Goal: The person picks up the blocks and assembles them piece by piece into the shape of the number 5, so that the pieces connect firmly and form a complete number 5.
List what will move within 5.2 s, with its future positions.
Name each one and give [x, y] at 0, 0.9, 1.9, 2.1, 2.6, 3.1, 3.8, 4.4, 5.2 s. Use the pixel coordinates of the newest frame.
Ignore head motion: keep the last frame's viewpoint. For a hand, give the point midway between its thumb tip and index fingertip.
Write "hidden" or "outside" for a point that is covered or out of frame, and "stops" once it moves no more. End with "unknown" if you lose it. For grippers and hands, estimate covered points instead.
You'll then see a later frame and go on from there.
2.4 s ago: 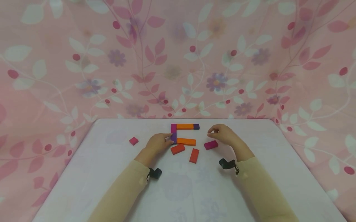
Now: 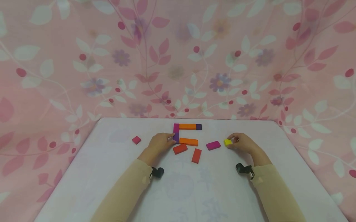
small yellow square block: [228, 142] [211, 138] [202, 142] stops
left hand: [174, 139] [174, 139] [174, 139] [174, 139] [174, 139] [174, 139] [174, 139] [174, 138] [181, 147]
right hand: [227, 144] [210, 139] [201, 143] [201, 144] [201, 143] [200, 144] [200, 144] [203, 142] [210, 144]

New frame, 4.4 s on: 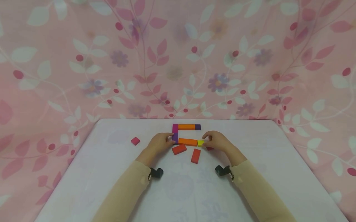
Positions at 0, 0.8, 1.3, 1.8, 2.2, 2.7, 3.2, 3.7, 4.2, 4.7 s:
magenta rectangular block: [210, 148] [210, 148] [212, 145] [212, 145] [212, 145] [213, 147] [210, 151] [205, 154] stops
red rectangular block: [196, 156] [196, 156] [196, 156] [196, 156] [196, 156] [194, 159] [194, 162] [194, 167] stops
left hand: [173, 139] [181, 148] [192, 154] [195, 155] [195, 156] [194, 159] [194, 163] [193, 167] [193, 169] [194, 170]
right hand: [202, 143] [209, 144] [213, 144] [212, 145] [212, 146] [212, 149] [209, 153] [205, 156] [206, 156] [203, 155]

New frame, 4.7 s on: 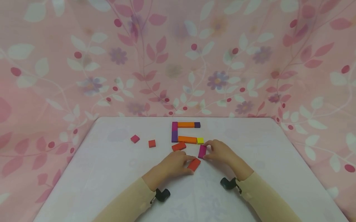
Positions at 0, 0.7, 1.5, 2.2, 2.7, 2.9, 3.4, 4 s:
red rectangular block: [194, 165] [196, 164] [199, 164] stops

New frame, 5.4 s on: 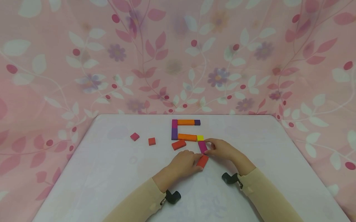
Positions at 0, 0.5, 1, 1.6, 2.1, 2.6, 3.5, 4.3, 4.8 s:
red rectangular block: [179, 145] [179, 145] [179, 145] [179, 145] [179, 145] [179, 144] [179, 150] [184, 161] [185, 165]
left hand: [201, 164] [200, 164] [192, 157] [182, 149] [178, 146] [177, 146] [176, 152] [181, 163] [182, 167]
right hand: [203, 148] [203, 148] [205, 150] [203, 154] [202, 159] [201, 162] stops

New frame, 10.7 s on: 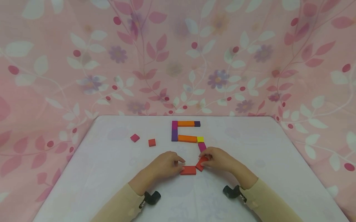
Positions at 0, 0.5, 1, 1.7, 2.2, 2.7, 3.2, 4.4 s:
small red square block: [152, 142] [152, 142] [152, 142] [152, 142] [152, 142] [154, 145] [160, 153] [170, 164]
left hand: [183, 167] [173, 160] [159, 150] [150, 142] [149, 142] [151, 145] [158, 154] [168, 165]
right hand: [200, 163] [197, 166] [194, 168] [192, 171] stops

